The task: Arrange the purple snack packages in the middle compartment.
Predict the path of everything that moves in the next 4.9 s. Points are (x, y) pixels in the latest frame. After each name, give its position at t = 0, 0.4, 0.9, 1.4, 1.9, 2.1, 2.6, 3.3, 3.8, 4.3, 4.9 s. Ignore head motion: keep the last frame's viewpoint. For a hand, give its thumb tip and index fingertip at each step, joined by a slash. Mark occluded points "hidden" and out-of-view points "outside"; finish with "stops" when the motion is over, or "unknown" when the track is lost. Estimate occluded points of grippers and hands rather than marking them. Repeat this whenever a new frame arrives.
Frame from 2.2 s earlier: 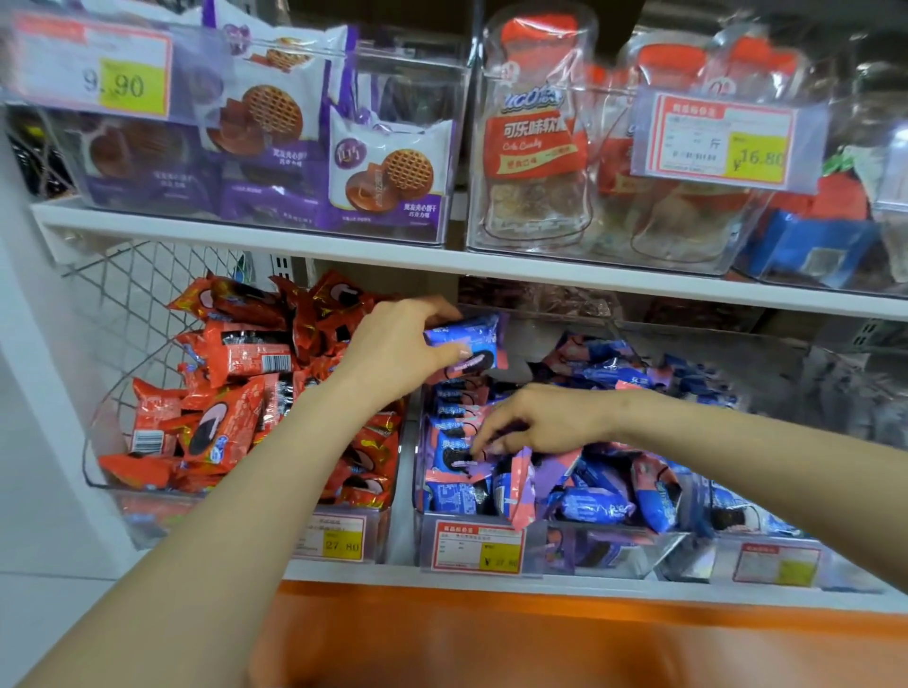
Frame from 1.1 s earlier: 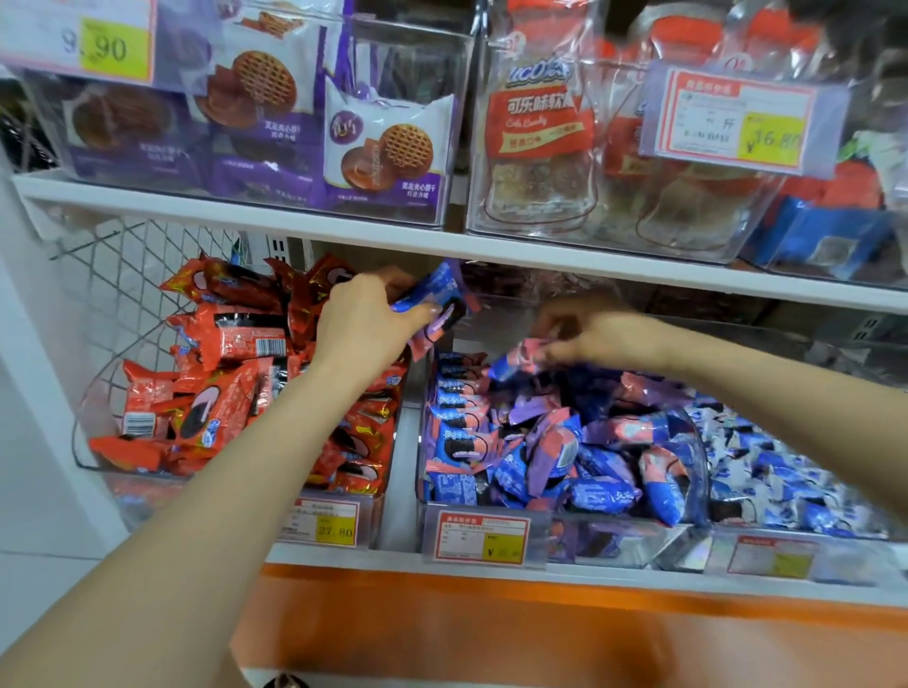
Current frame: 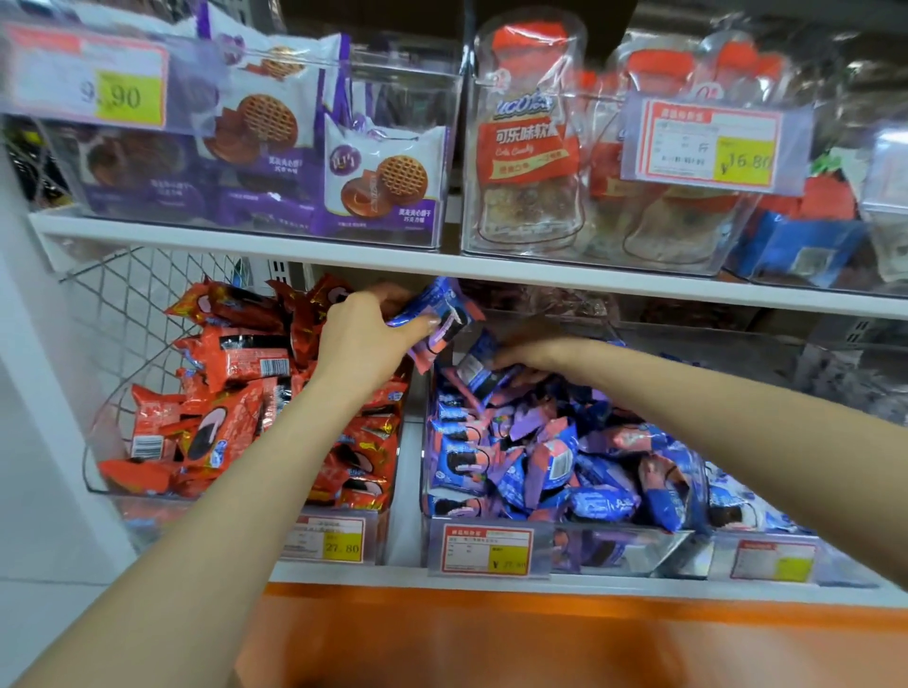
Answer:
blue and pink cookie packet: (437, 321) (435, 323) (432, 332) (432, 329) (433, 332) (429, 330) (435, 335) (477, 464) (481, 484) (495, 429) (504, 415)
left hand: (433, 311)/(414, 290) (432, 314)/(414, 293) (428, 326)/(415, 302) (429, 319)/(416, 296) (431, 322)/(414, 297) (426, 320)/(410, 294) (432, 326)/(419, 300) (476, 459)/(476, 425) (461, 504)/(467, 467) (481, 440)/(499, 374) (501, 442)/(506, 380)
right hand: (483, 365)/(486, 359) (480, 401)/(472, 397) (460, 519)/(469, 506) (467, 491)/(463, 458) (463, 483)/(472, 420) (464, 490)/(465, 443) (475, 470)/(472, 431) (570, 544)/(525, 496) (557, 529)/(518, 489) (562, 529)/(517, 486) (557, 520)/(514, 444)

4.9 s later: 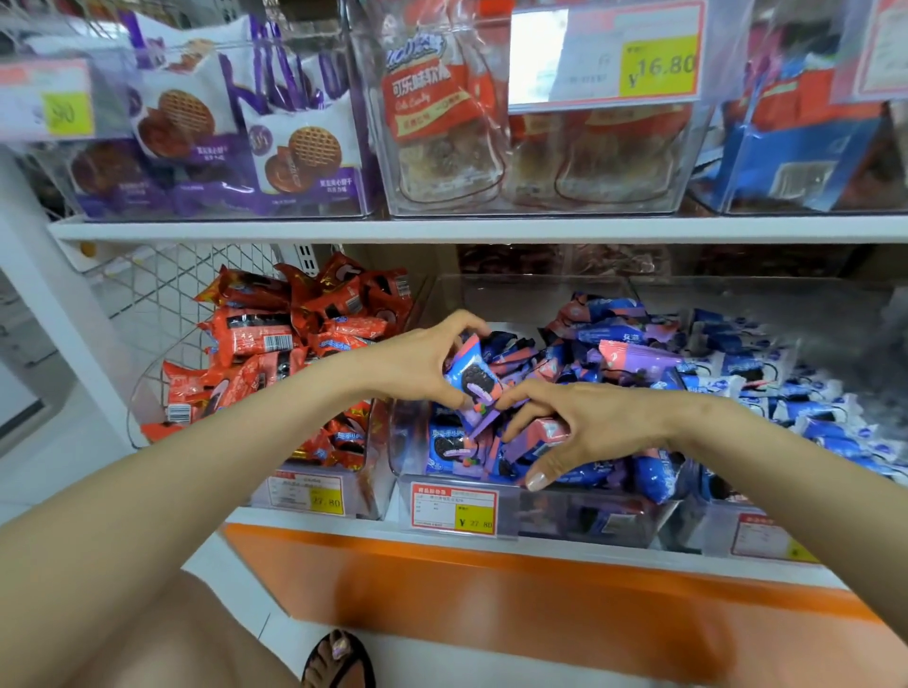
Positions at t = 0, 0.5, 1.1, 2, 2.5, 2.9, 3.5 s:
blue and pink cookie packet: (474, 380) (466, 441) (469, 446) (468, 445) (457, 437) stops
purple and pink cookie packet: (535, 438) (539, 437) (540, 436) (539, 440) (545, 434) (528, 385) (529, 367)
left hand: (477, 407)/(488, 345) (450, 462)/(469, 420) (456, 458)/(462, 426) (462, 466)/(447, 435) (489, 383)/(490, 373) (513, 415)/(517, 374) (485, 338)/(488, 330)
right hand: (519, 484)/(491, 410) (518, 470)/(488, 409) (519, 469)/(488, 410) (530, 495)/(484, 414) (545, 437)/(515, 421) (535, 382)/(528, 358) (527, 393)/(532, 315)

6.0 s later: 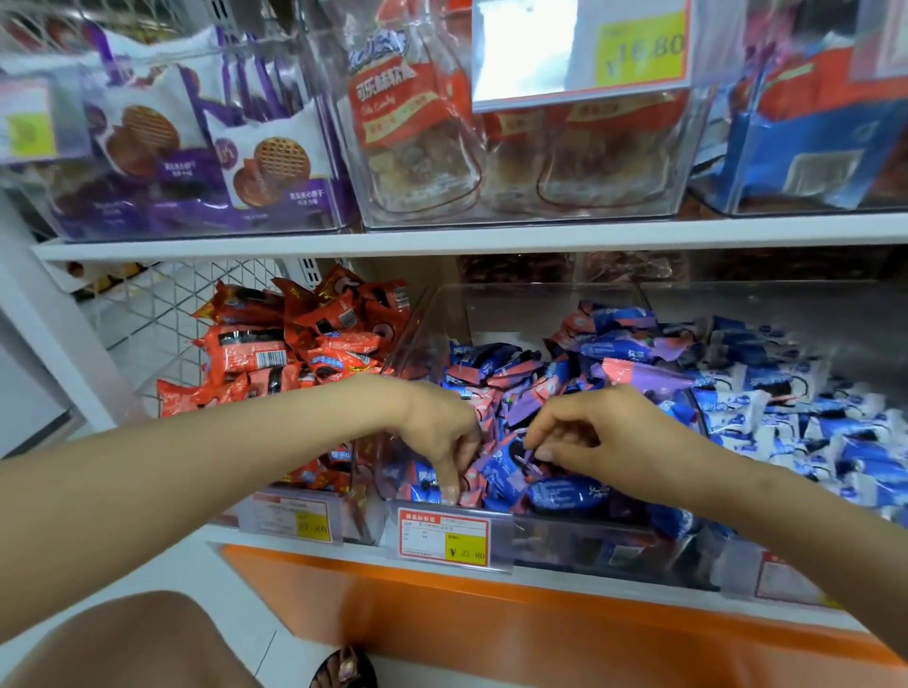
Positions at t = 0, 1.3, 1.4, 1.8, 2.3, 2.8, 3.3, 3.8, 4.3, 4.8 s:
blue and pink cookie packet: (482, 357) (435, 345) (440, 337) (432, 341) (438, 328) (433, 337) (437, 335) (421, 338) hidden hidden
purple and pink cookie packet: hidden hidden hidden hidden hidden hidden hidden (521, 371) (494, 351) (509, 351)
left hand: (453, 500)/(449, 478) (393, 353)/(383, 349) (392, 353)/(379, 351) (384, 358)/(373, 360) (393, 360)/(382, 362) (404, 359)/(393, 359) (408, 358)/(397, 355) (416, 352)/(404, 352) (460, 354)/(451, 327) (504, 369)/(497, 360)
right hand: (530, 450)/(524, 452) (473, 351)/(460, 328) (463, 336)/(463, 318) (463, 353)/(466, 337) (476, 327)/(478, 304) (473, 339)/(487, 328) (474, 333)/(492, 328) (510, 383)/(512, 355) (518, 355)/(498, 341) (512, 353)/(517, 341)

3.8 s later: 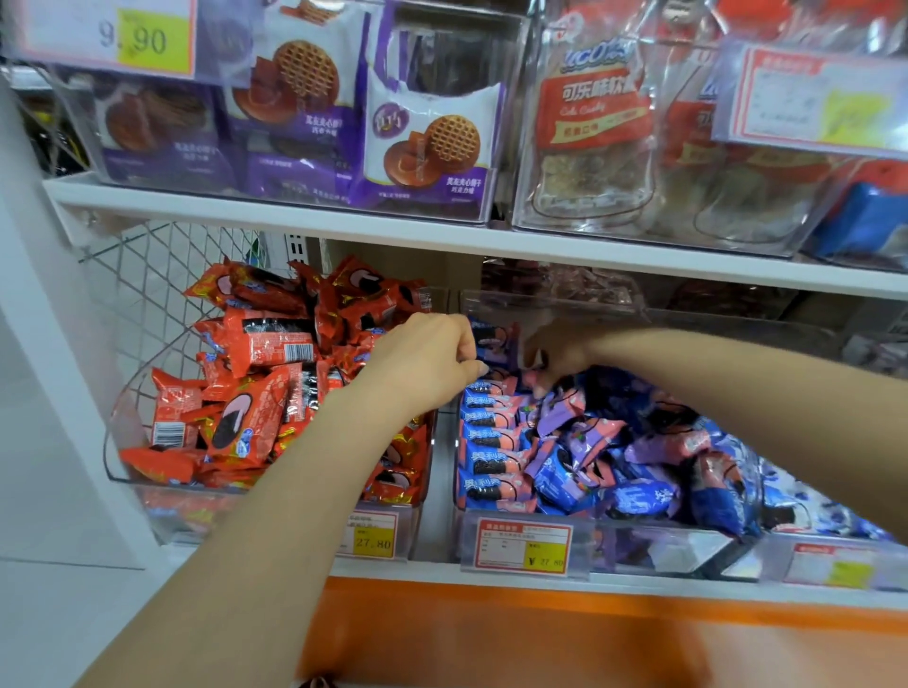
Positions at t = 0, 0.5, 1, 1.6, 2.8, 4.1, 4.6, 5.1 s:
purple and pink cookie packet: (539, 380) (566, 360) (596, 361) (585, 378) (488, 347) hidden hidden hidden
purple and blue cookie packet: hidden hidden hidden hidden hidden (561, 384) (540, 354) (497, 362)
left hand: (488, 356)/(471, 355) (533, 361)/(512, 333) (592, 378)/(582, 369) (566, 368)/(551, 343) (467, 378)/(451, 351) (571, 376)/(560, 359) (526, 324)/(522, 338) (434, 315)/(443, 322)
right hand: (532, 392)/(526, 364) (584, 366)/(577, 351) (601, 364)/(602, 352) (577, 384)/(589, 370) (489, 347)/(508, 328) (605, 363)/(574, 320) (555, 385)/(554, 373) (498, 373)/(514, 340)

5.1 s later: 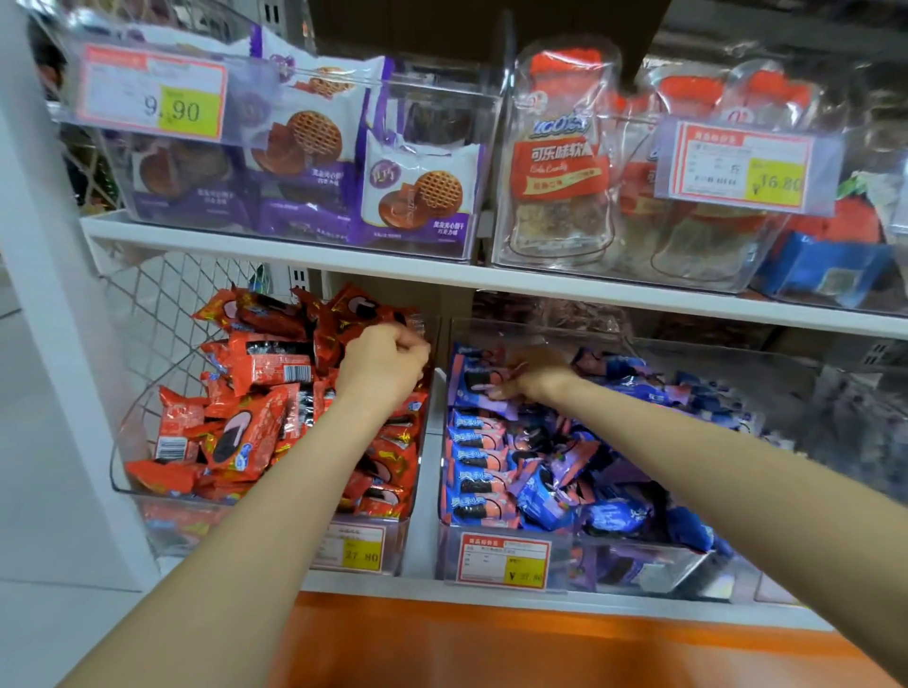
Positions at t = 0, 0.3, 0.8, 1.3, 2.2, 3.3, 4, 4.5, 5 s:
purple and blue cookie packet: hidden hidden hidden (563, 459) (561, 424) (487, 404) (502, 401) (502, 401) (495, 416)
left hand: (424, 341)/(432, 347) (407, 334)/(415, 338) (438, 340)/(446, 346) (506, 390)/(513, 395) (563, 425)/(562, 420) (482, 412)/(476, 374) (552, 450)/(509, 436) (536, 494)/(532, 451) (488, 426)/(492, 391)
right hand: (485, 397)/(502, 365) (486, 391)/(507, 372) (483, 393)/(500, 377) (577, 480)/(537, 442) (606, 398)/(603, 371) (635, 388)/(625, 385) (641, 392)/(623, 389) (627, 398)/(609, 395) (615, 392)/(599, 391)

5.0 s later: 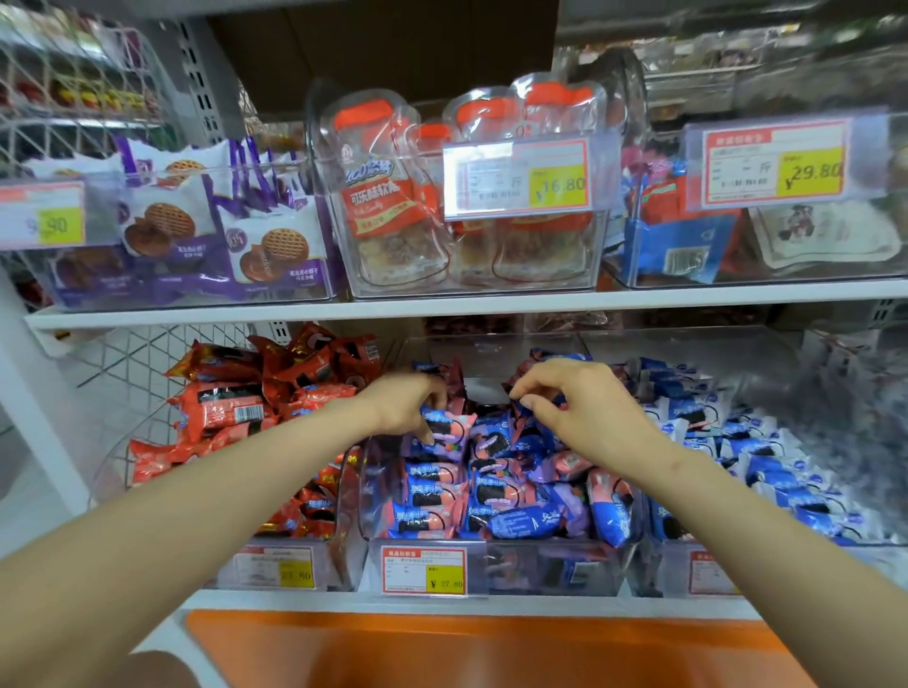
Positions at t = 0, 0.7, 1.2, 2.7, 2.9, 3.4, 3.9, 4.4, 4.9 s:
blue and purple cookie packet: (528, 521) (528, 521) (528, 521) (505, 515) (487, 487) (474, 438) (451, 416) (416, 461) (421, 445)
left hand: (431, 440)/(438, 405) (440, 436)/(454, 387) (459, 505)/(461, 480) (503, 537)/(489, 519) (497, 487)/(474, 480) (462, 425)/(480, 435) (460, 448)/(454, 406) (419, 465)/(421, 427) (418, 450)/(411, 417)
right hand: (524, 395)/(509, 396) (541, 398)/(526, 399) (541, 398)/(525, 397) (522, 425)/(509, 423) (511, 426)/(499, 411) (503, 433)/(484, 415) (462, 433)/(471, 379) (511, 388)/(500, 376) (510, 399)/(494, 399)

